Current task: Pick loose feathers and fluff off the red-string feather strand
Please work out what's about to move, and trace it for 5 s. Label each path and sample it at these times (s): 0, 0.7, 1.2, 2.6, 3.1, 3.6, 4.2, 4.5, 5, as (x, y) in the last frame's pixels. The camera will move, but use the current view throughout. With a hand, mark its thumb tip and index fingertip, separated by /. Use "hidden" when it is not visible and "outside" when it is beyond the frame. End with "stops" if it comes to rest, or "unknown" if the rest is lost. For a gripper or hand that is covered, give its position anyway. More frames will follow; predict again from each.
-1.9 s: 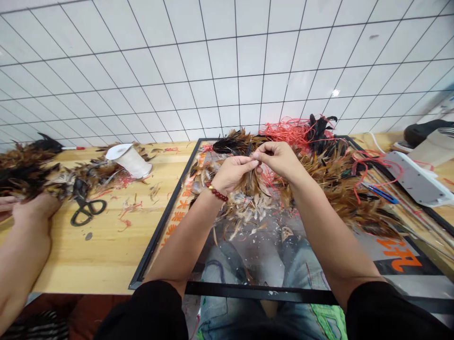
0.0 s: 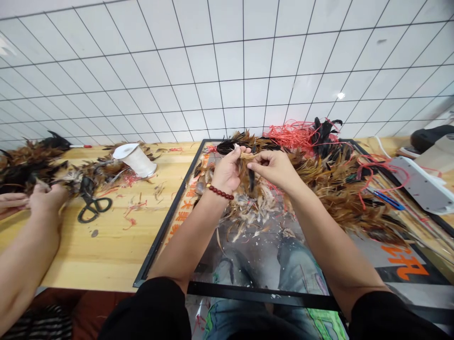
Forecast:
small bunch of brown feathers: (244, 168) (250, 168) (245, 173) (246, 194) (253, 205) (231, 183) (242, 189) (239, 192) (248, 189)
long black feather: (251, 178) (260, 180) (258, 184) (273, 221) stops
left hand: (241, 149)/(244, 149) (249, 147)/(247, 149) (240, 157)/(240, 159) (251, 181)/(248, 189) (263, 193)/(255, 202) (227, 169)/(226, 175) (236, 171)/(233, 171) (235, 171)/(231, 171) (242, 176)/(242, 171)
right hand: (248, 166)/(253, 168) (255, 162)/(260, 161) (258, 150)/(264, 159) (251, 176)/(242, 172) (257, 191)/(254, 191) (279, 149)/(279, 151) (252, 189)/(254, 186) (248, 195)/(250, 191) (261, 178)/(262, 181)

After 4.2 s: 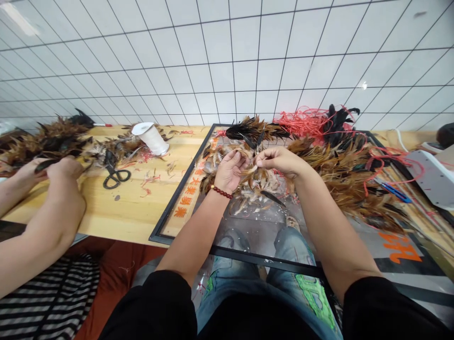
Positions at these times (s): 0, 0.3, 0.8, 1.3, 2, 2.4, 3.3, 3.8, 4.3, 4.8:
small bunch of brown feathers: (246, 167) (243, 169) (252, 167) (255, 173) (254, 171) (259, 172) (259, 174) (252, 172) (251, 174) (232, 167)
left hand: (242, 151)/(238, 150) (241, 150)/(237, 150) (247, 154)/(247, 148) (253, 163)/(257, 162) (254, 159)/(255, 162) (260, 161)/(259, 163) (261, 160)/(261, 165) (256, 157)/(253, 163) (259, 160)/(255, 165) (225, 140)/(224, 146)
right hand: (255, 167)/(258, 165) (251, 171)/(253, 169) (265, 158)/(266, 161) (258, 159)/(256, 162) (260, 159)/(257, 158) (261, 156)/(258, 160) (256, 157)/(257, 162) (256, 155)/(246, 155) (254, 155)/(251, 159) (252, 182)/(249, 185)

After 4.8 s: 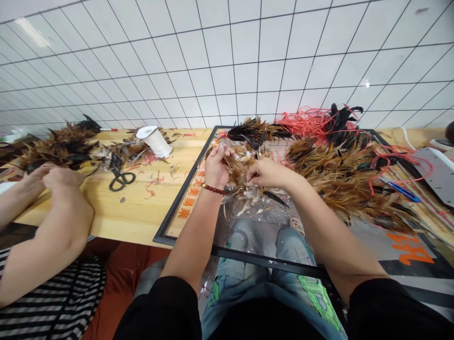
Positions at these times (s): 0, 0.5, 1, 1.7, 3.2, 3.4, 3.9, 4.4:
small bunch of brown feathers: (234, 168) (246, 172) (251, 169) (230, 168) (246, 165) (247, 165) (247, 167) (251, 169)
left hand: (227, 142)/(226, 147) (248, 153)/(246, 157) (249, 154)/(248, 157) (211, 143)/(213, 148) (245, 152)/(243, 153) (247, 153)/(245, 154) (246, 155)/(243, 157) (254, 156)/(250, 158)
right hand: (254, 183)/(251, 186) (254, 169)/(257, 170) (259, 154)/(262, 157) (248, 184)/(243, 188) (250, 161)/(254, 165) (252, 161)/(254, 164) (253, 159)/(256, 163) (251, 161)/(258, 166)

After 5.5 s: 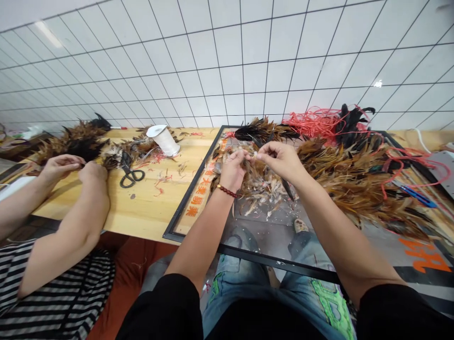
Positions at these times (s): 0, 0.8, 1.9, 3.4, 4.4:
small bunch of brown feathers: (250, 165) (225, 166) (244, 172) (239, 173) (236, 171)
left hand: (245, 145)/(245, 153) (213, 148)/(214, 154) (244, 159)/(243, 162) (235, 154)/(235, 159) (234, 154)/(233, 159)
right hand: (258, 156)/(258, 157) (256, 158)/(264, 160) (249, 161)/(248, 156) (254, 175)/(256, 176) (271, 173)/(269, 175)

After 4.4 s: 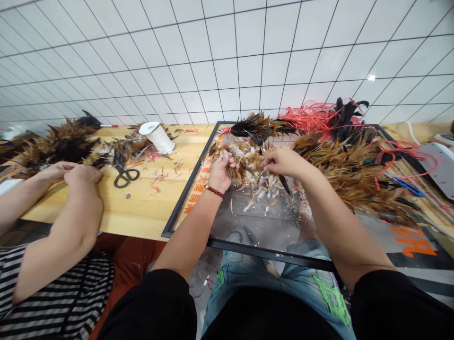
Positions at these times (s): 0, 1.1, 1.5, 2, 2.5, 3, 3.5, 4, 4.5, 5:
small bunch of brown feathers: (234, 168) (239, 169) (239, 171) (243, 167) (244, 172) (247, 176) (242, 174) (246, 174) stops
left hand: (231, 151)/(231, 156) (240, 156)/(239, 157) (241, 155)/(239, 157) (243, 157)/(242, 160) (250, 160)/(247, 164) (255, 165)/(251, 170) (246, 157)/(245, 163) (252, 160)/(249, 165) stops
right hand: (268, 169)/(267, 171) (246, 164)/(243, 166) (239, 169)/(237, 167) (246, 157)/(245, 156) (252, 158)/(253, 161) (251, 163)/(247, 163) (259, 176)/(263, 176) (251, 166)/(251, 168) (251, 160)/(247, 155) (251, 160)/(241, 155)

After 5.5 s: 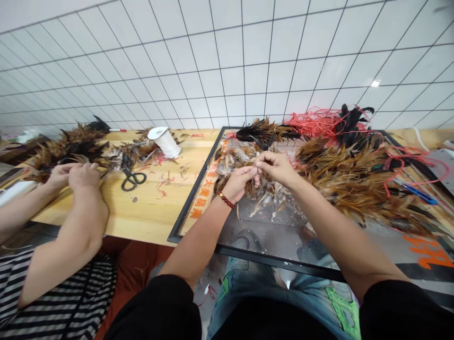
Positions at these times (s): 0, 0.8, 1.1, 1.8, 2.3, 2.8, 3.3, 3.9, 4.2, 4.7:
small bunch of brown feathers: (255, 179) (249, 176) (251, 181) (230, 173) (241, 174) (244, 174) (246, 177) (251, 178) (251, 180) (254, 181)
left hand: (260, 170)/(260, 175) (253, 164)/(255, 165) (257, 169)/(255, 177) (226, 153)/(226, 159) (241, 158)/(240, 163) (244, 160)/(242, 163) (248, 163)/(247, 166) (256, 165)/(255, 169) (258, 168)/(255, 173) (259, 171)/(258, 177)
right hand: (253, 164)/(256, 167) (253, 167)/(252, 171) (255, 164)/(253, 169) (241, 214)/(238, 217) (245, 166)/(253, 169) (247, 166)/(252, 167) (250, 168)/(252, 164) (247, 170)/(256, 170) (253, 172)/(257, 166) (258, 173)/(259, 167)

